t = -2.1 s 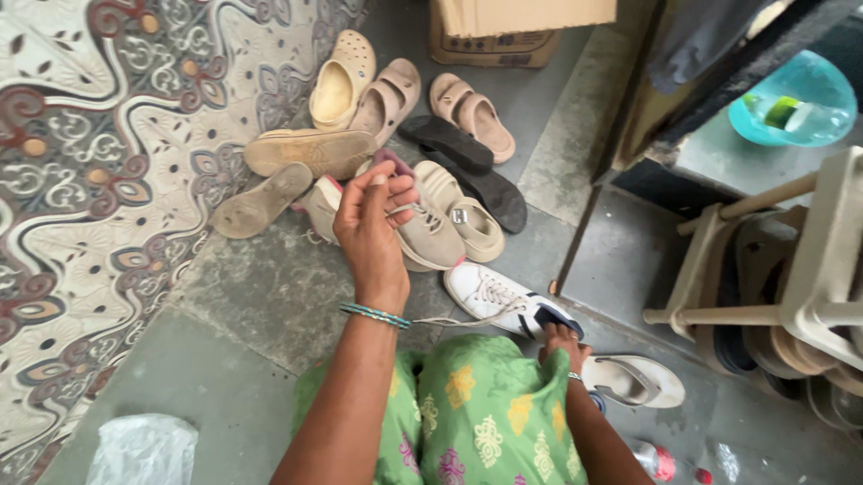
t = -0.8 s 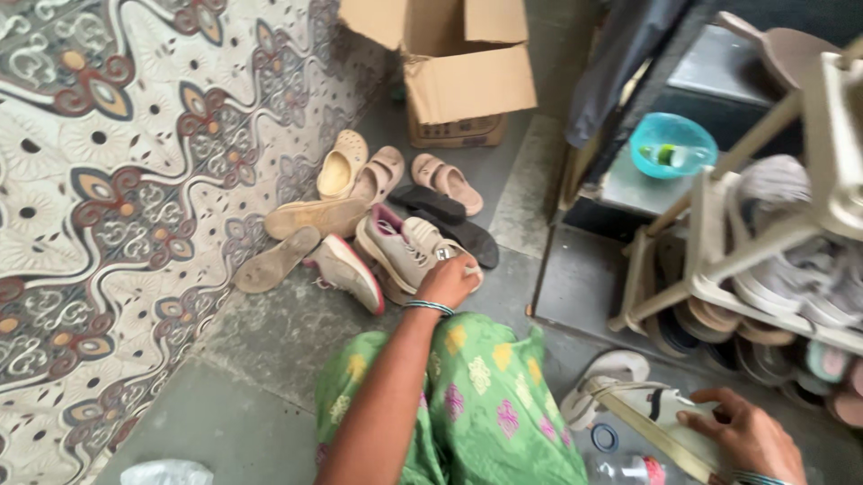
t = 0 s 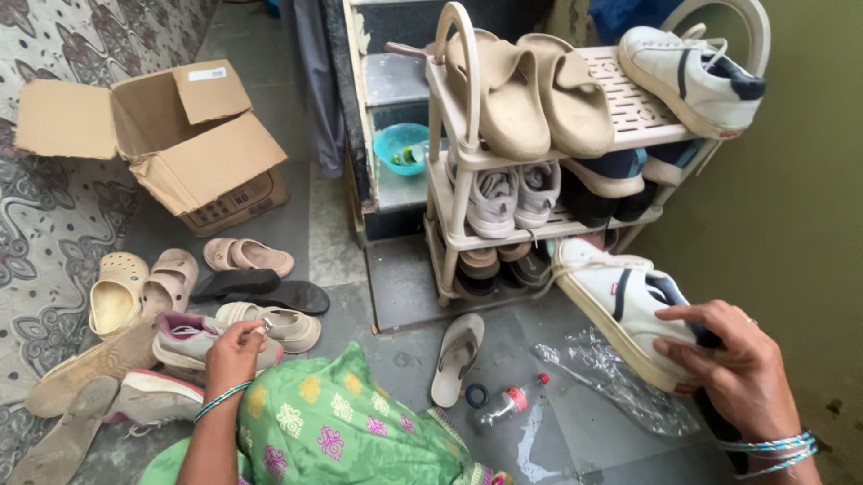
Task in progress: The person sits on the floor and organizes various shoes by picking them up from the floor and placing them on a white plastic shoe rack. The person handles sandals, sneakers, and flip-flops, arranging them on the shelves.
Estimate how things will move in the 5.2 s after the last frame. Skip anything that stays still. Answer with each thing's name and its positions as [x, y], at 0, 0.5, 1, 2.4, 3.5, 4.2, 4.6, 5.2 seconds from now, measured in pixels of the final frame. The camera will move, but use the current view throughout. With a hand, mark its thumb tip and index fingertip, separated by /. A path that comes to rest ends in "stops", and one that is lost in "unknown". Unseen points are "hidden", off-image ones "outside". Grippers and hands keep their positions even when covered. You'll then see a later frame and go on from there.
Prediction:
white sneaker with navy stripe: [628, 310] [501, 343] [382, 301] [344, 295] stops
yellow clog with blue charm: [92, 369] [92, 369] [92, 369] [103, 353] [95, 395] [155, 385] [156, 387] [136, 309]
left hand: [260, 331]/[261, 324] [248, 325]/[246, 317] [243, 347]/[228, 329] [139, 397]/[125, 396] [132, 410]/[97, 411] [189, 407]/[164, 402] [230, 412]/[216, 406] [120, 323]/[126, 319]
right hand: [660, 348]/[664, 316] [510, 346]/[507, 330] [380, 307]/[378, 298] [161, 316]/[146, 309] [131, 393]/[105, 393] [236, 368]/[213, 371] [292, 358]/[277, 349] [412, 338]/[406, 327]

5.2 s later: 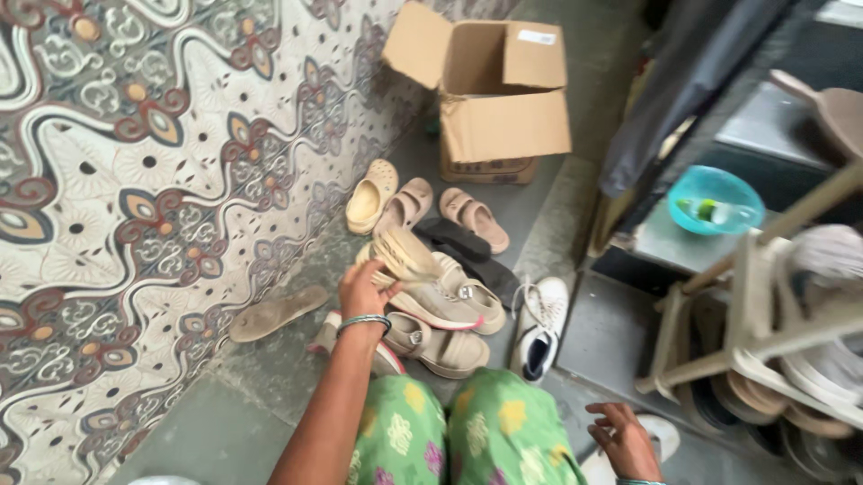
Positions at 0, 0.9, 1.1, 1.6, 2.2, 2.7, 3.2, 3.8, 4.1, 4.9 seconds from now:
white sneaker with navy stripe: hidden outside outside outside outside outside [591, 444] [559, 371] stops
yellow clog with blue charm: [396, 259] outside outside outside outside [669, 368] [636, 367] outside outside outside
left hand: [377, 259]/[381, 256] outside outside outside outside [676, 448]/[645, 394] outside/[656, 449] outside outside outside
right hand: [590, 428]/[590, 410] outside outside outside outside outside outside/[656, 478] outside outside outside

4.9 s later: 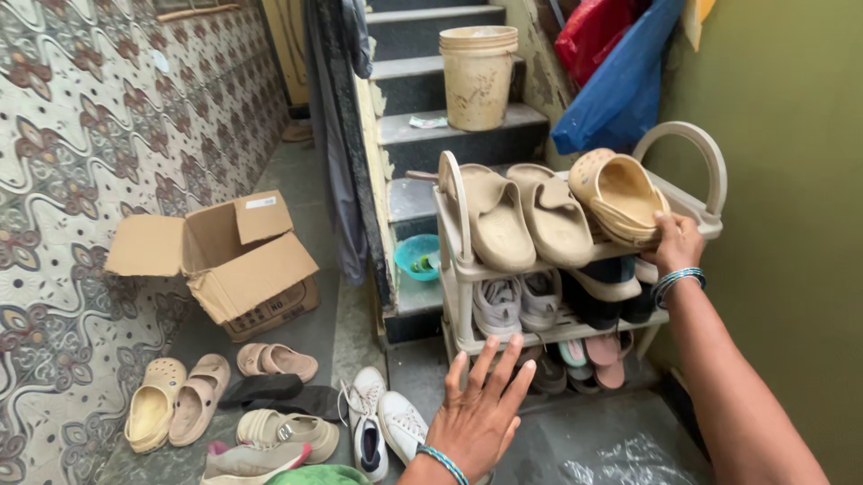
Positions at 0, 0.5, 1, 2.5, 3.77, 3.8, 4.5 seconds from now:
yellow clog: [155, 403] [155, 403] [155, 403] [155, 403] [152, 461] [157, 457] [206, 435]
left hand: [517, 425]/[529, 364] [486, 423]/[487, 362] [322, 375]/[318, 345] outside outside outside [268, 469]/[260, 453]
right hand: [661, 214]/[665, 216] [679, 218]/[671, 227] [512, 421]/[502, 409] [230, 445]/[221, 442] [199, 467]/[198, 456] [197, 463]/[198, 452] [262, 454]/[277, 433]

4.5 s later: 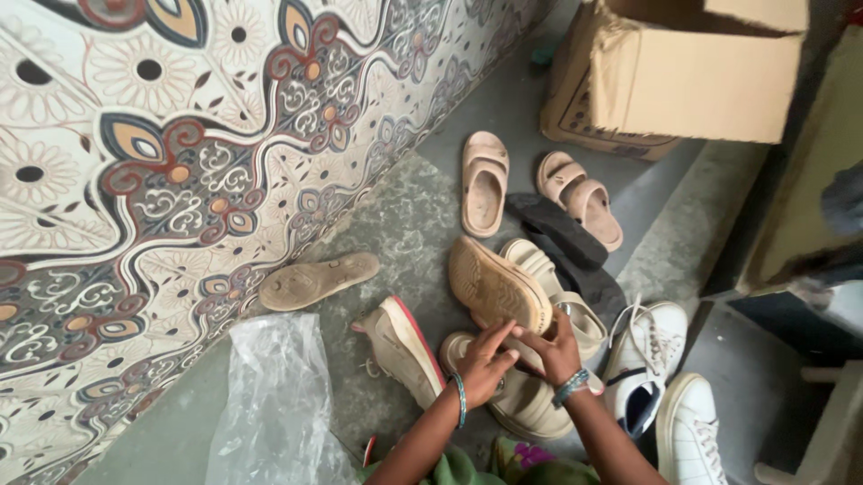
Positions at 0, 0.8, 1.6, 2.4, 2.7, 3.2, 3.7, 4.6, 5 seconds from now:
yellow clog: [498, 286] outside hidden hidden hidden hidden hidden hidden hidden
left hand: [514, 355]/[511, 323] outside unknown
right hand: [517, 332]/[537, 314] outside unknown

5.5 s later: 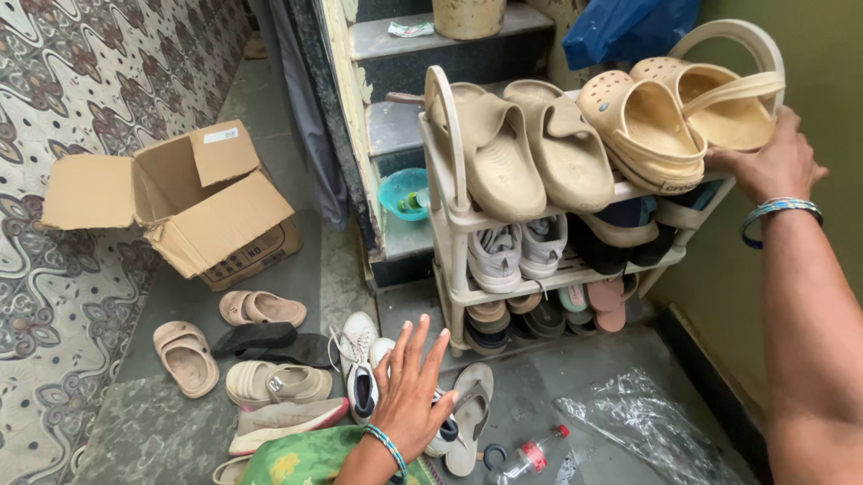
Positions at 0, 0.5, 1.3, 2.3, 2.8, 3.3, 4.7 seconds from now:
white sneaker with navy stripe: [384, 358] [384, 358] [384, 358] [384, 358] [384, 358] [384, 358] [412, 387]
left hand: [453, 397]/[442, 333] [454, 404]/[442, 344] [446, 410]/[432, 352] [446, 414]/[433, 357] [436, 418]/[421, 360] [432, 422]/[419, 364] [353, 368]/[344, 350]
right hand: [713, 153]/[784, 107] [710, 138]/[763, 110] [650, 147]/[703, 124] [740, 139]/[815, 118] [684, 168]/[744, 132] [725, 194]/[767, 138] [443, 447]/[450, 415]

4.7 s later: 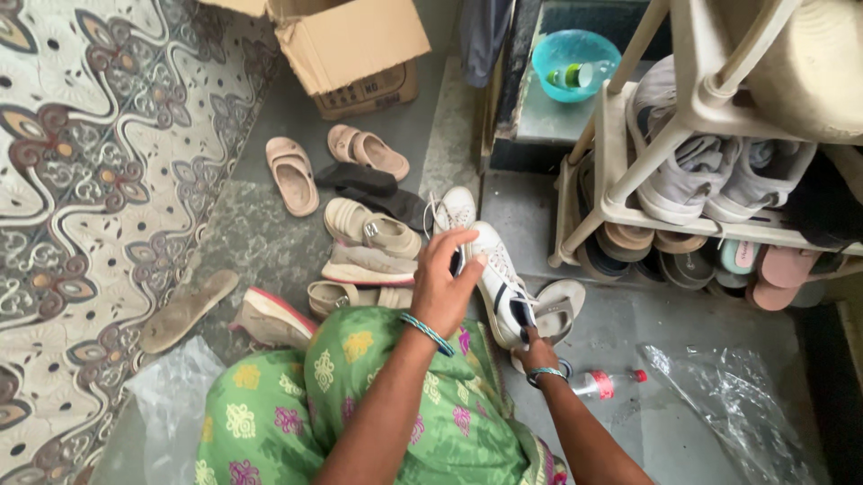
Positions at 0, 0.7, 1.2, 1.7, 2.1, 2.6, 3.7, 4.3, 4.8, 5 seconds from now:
white sneaker with navy stripe: [454, 220] [454, 220] [454, 220] [454, 220] [454, 220] [454, 220] [449, 221] [472, 291] [567, 209] [799, 76]
white sneaker with navy stripe: [499, 286] [565, 380] outside hidden hidden outside hidden hidden outside outside
left hand: [481, 260]/[474, 236] [533, 356]/[528, 327] [583, 370]/[595, 322] [572, 356]/[582, 303] [559, 353]/[564, 299] [559, 361]/[566, 309] [465, 276]/[458, 261] [473, 279]/[464, 265] [490, 238]/[465, 189] [504, 247]/[480, 199]
right hand: [510, 350]/[526, 323] [581, 393]/[590, 383] outside outside outside outside [471, 276]/[455, 269] [495, 333]/[509, 326] [613, 343]/[633, 323] [767, 325]/[829, 310]

